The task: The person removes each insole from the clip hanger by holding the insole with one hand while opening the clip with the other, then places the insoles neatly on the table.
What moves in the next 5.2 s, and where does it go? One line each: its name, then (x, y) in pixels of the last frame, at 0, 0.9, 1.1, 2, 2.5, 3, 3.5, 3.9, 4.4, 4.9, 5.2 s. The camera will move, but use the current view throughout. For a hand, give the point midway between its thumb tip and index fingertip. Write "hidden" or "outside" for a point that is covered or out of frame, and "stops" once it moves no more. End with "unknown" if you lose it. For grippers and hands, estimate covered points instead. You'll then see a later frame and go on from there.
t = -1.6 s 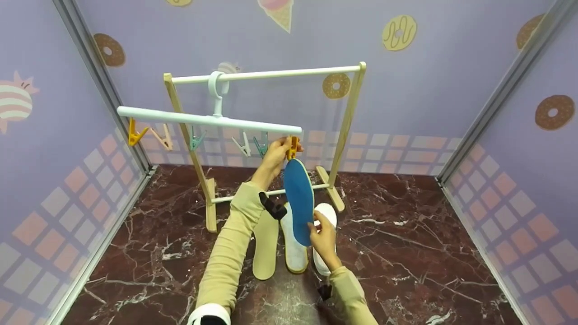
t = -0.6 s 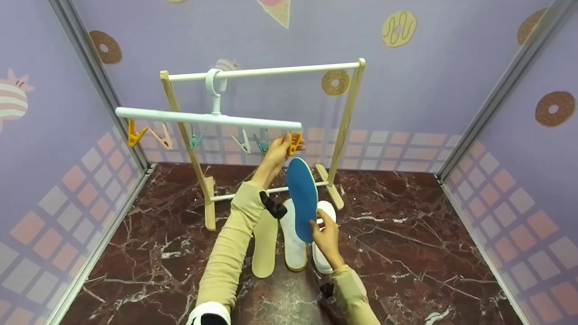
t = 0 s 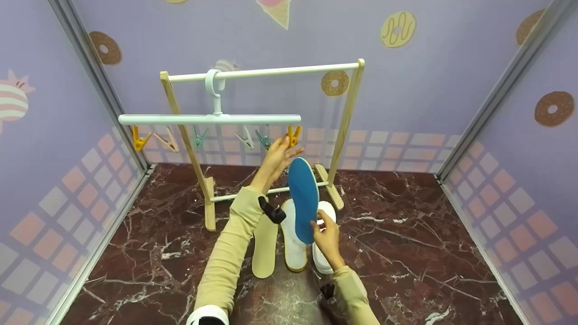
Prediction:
blue insole: (303, 200) (315, 198) (315, 199) (306, 210) (297, 214) (285, 225) (282, 225) (275, 226) (270, 229) stops
left hand: (287, 133) (290, 165) (278, 170) (262, 196) (257, 210) (245, 218) (238, 218) (233, 218) (231, 219) stops
right hand: (308, 214) (315, 213) (315, 215) (308, 221) (301, 223) (291, 229) (288, 224) (283, 222) (278, 226) stops

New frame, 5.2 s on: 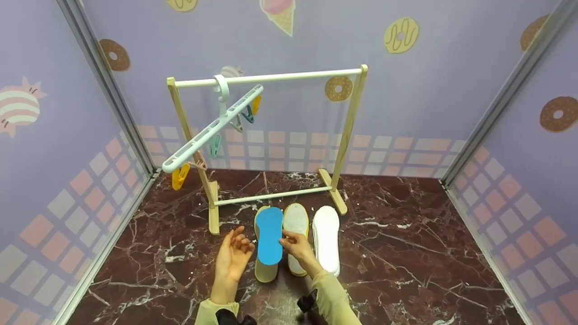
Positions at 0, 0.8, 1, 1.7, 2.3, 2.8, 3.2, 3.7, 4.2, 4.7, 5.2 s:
right hand: (277, 231) (276, 235) (274, 238) (272, 245) (271, 250) (273, 255) (274, 256) (276, 257) (292, 249) (316, 241) (337, 240)

